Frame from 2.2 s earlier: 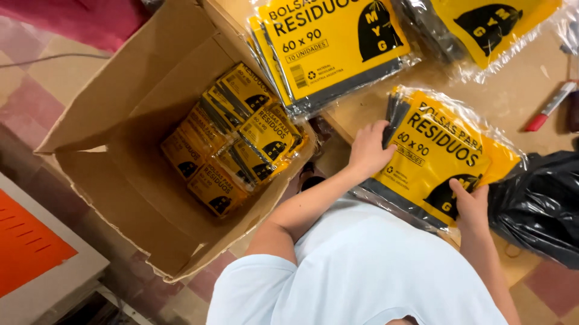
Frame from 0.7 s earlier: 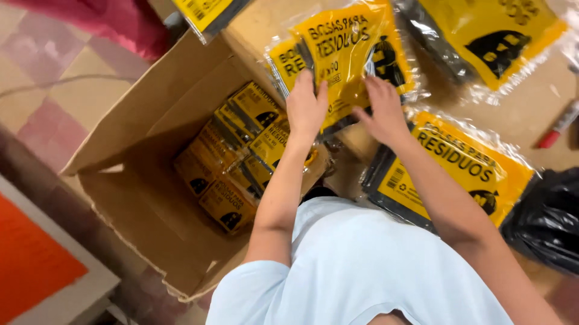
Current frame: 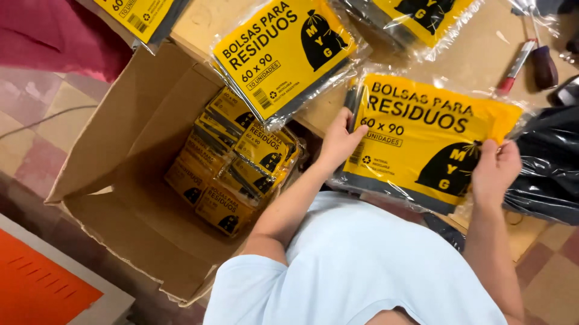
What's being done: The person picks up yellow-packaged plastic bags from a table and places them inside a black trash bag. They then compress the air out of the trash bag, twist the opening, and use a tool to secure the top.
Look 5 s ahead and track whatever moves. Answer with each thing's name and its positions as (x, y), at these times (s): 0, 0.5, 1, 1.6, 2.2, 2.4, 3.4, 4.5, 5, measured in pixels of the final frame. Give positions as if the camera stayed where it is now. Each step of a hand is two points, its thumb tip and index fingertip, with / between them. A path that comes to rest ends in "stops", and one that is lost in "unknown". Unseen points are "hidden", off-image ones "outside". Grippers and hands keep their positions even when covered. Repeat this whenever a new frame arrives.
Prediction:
stack of yellow bag packs: (396, 138) (396, 138) (396, 138) (396, 138) (414, 148) (413, 145) outside outside (557, 192)
yellow bag pack: (427, 143) (413, 144) (413, 144) hidden hidden hidden hidden hidden hidden
yellow bag pack: (285, 56) (285, 54) (290, 50) (459, 138) hidden hidden hidden hidden hidden
black trash bag: (546, 164) (546, 164) (546, 164) (546, 164) (546, 164) (546, 164) outside (388, 172) (443, 92)
left hand: (364, 125)/(354, 127) (262, 79)/(239, 82) (248, 73)/(240, 78) (402, 137)/(397, 138) (382, 128)/(345, 121) (396, 128)/(349, 126) (552, 180)/(524, 163) (432, 175)/(426, 171) (454, 96)/(441, 89)
right hand: (488, 140)/(484, 146) (483, 135)/(508, 133) (468, 128)/(483, 125) (494, 141)/(497, 122) (461, 154)/(462, 158) (445, 148)/(446, 153) outside (570, 190)/(559, 174) (531, 198)/(529, 176)

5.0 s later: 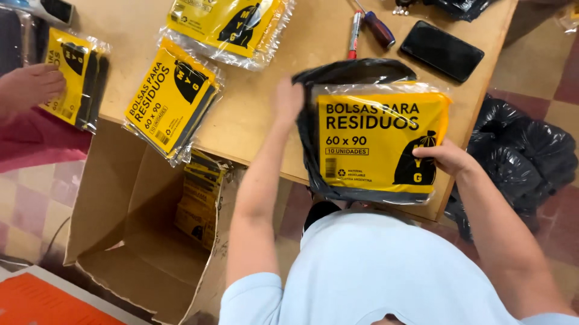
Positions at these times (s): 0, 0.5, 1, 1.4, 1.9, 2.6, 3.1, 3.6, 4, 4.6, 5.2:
stack of yellow bag packs: (378, 143) (412, 154) (391, 141) (371, 140) (358, 133) (353, 104) stops
stack of yellow bag packs: (226, 23) (226, 23) (226, 23) (226, 23) (226, 23) (226, 23) (226, 23) (226, 23) (226, 23) (219, 4) (261, 24)
black trash bag: (344, 77) (366, 109) (356, 101) (339, 96) (327, 95) (332, 114) (376, 70) (403, 101) (373, 112) stops
left hand: (303, 85)/(299, 81) (414, 123)/(419, 109) (326, 170)/(325, 162) (329, 185)/(326, 181) (347, 194)/(348, 196) (366, 190)/(350, 175) (428, 168)/(421, 166) (330, 152)/(330, 138) (223, 125)/(205, 102) (189, 41)/(171, 30) (222, 5)/(222, 2)
right hand: (406, 153)/(405, 132) (402, 137)/(408, 126) (376, 132)/(386, 125) (363, 125)/(375, 116) (353, 123)/(364, 118) (399, 92)/(399, 101) (474, 9)/(470, 30) (402, 123)/(367, 96) (254, 30)/(286, 29) (264, 7)/(276, 19) (298, 29)/(313, 31)

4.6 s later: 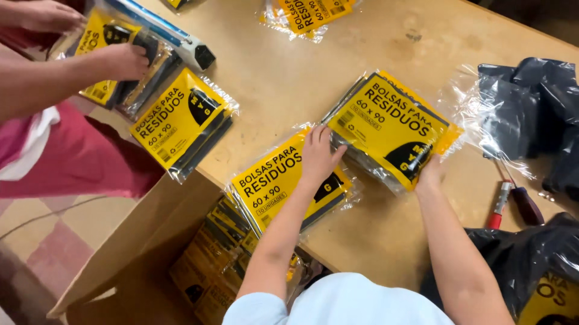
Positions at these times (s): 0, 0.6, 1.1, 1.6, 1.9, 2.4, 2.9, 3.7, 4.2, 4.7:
stack of yellow bag packs: (391, 129) (423, 160) (420, 157) (424, 166) (421, 170) (421, 166) (418, 168) (419, 164) (417, 161) (425, 166)
left hand: (348, 148)/(331, 130) (387, 126)/(385, 123) (390, 128)/(377, 127) (397, 139)/(392, 139) (389, 143)/(376, 134) (380, 136)/(375, 133) (383, 134)/(370, 134) (384, 135)/(378, 130) (380, 130)/(370, 126) (397, 139)/(389, 137)
right hand: (433, 147)/(427, 154) (465, 181)/(473, 185) (447, 179)/(457, 183) (464, 191)/(479, 196) (458, 185)/(460, 188) (452, 175)/(460, 177) (447, 181)/(450, 179) (440, 177)/(446, 178) (441, 168)/(450, 166) (453, 177)/(455, 178)

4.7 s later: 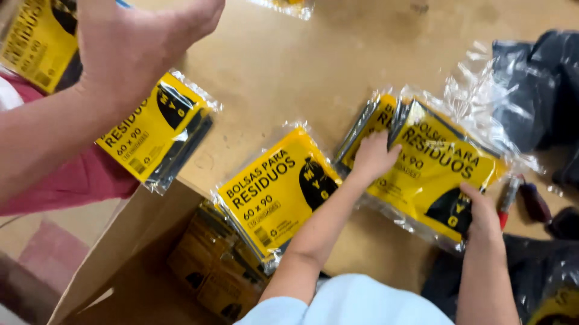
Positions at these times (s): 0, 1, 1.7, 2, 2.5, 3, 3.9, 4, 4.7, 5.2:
stack of yellow bag packs: (430, 170) (425, 170) (424, 166) (423, 168) (420, 204) (411, 211) (532, 300) outside outside outside
black trash bag: (520, 280) (520, 280) (520, 280) (520, 280) (520, 280) (520, 280) (520, 280) (520, 280) (520, 280) outside
left hand: (401, 145)/(392, 141) (387, 150)/(373, 143) (388, 145)/(358, 130) (387, 144)/(361, 128) (396, 167)/(384, 150) (381, 232)/(361, 230) (471, 319)/(473, 274) outside/(571, 312) outside (536, 277)/(547, 277)
right hand: (461, 182)/(461, 181) (450, 186)/(459, 182) (450, 182)/(462, 183) (471, 179)/(466, 183) (435, 238)/(439, 245) (419, 187)/(445, 179) outside/(564, 315) outside outside outside

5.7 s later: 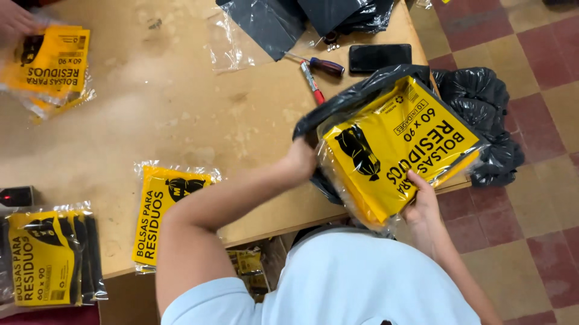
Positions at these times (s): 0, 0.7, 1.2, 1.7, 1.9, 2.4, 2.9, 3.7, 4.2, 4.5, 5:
stack of yellow bag packs: (398, 149) (388, 136) (391, 136) (378, 131) (376, 135) (379, 136) (389, 144) (376, 125) stops
black trash bag: (357, 104) (356, 130) (352, 140) (364, 141) (362, 145) (361, 133) (362, 131) (388, 128) (402, 149) (323, 158) (283, 134)
left hand: (338, 157)/(334, 160) (342, 185)/(338, 184) (454, 129)/(438, 123) (445, 129)/(428, 127) (443, 127)/(428, 127) (448, 131)/(432, 130) (442, 114)/(424, 122) (320, 93)/(317, 95) (290, 107)/(301, 117) (230, 162)/(243, 165) (209, 173)/(217, 173)
right hand: (409, 168)/(405, 168) (384, 160)/(389, 160) (377, 184)/(380, 189) (437, 170)/(448, 144) (442, 146)/(444, 130) (401, 72)/(397, 61) (430, 131)/(425, 124) (443, 179)/(425, 178) (494, 150)/(463, 155) (423, 100)/(394, 108) (357, 88)/(345, 101)

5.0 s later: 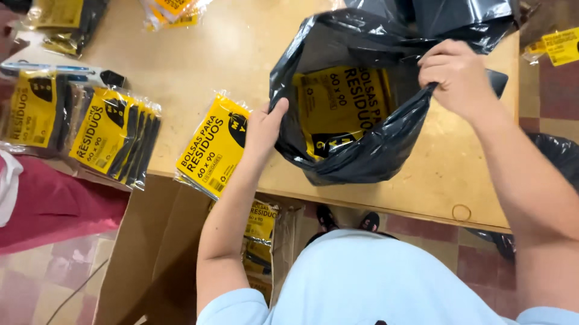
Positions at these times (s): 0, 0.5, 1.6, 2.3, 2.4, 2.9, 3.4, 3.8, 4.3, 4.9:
black trash bag: (357, 99) (360, 98) (360, 95) (368, 100) (366, 104) (365, 121) (360, 123) (355, 123) (354, 126) (364, 119)
screwdriver with dark handle: (405, 64) (405, 64) (405, 64) (405, 64) (405, 64) (405, 64) (405, 64) (405, 64) (405, 64) (434, 2)
left hand: (285, 104)/(288, 111) (288, 141)/(313, 125) (189, 81)/(203, 88) (317, 68)/(321, 66) (330, 85)/(335, 79) (350, 128)/(345, 103) (340, 130)/(343, 119) (341, 133)/(346, 125) (334, 128)/(344, 116) (338, 125)/(347, 112)
right hand: (443, 84)/(427, 91) (471, 94)/(440, 92) (538, 37)/(521, 38) (351, 94)/(357, 105) (339, 91)/(351, 91) (370, 129)/(359, 115) (368, 134)/(356, 117) (366, 139)/(356, 131) (419, 76)/(418, 72) (446, 0)/outside

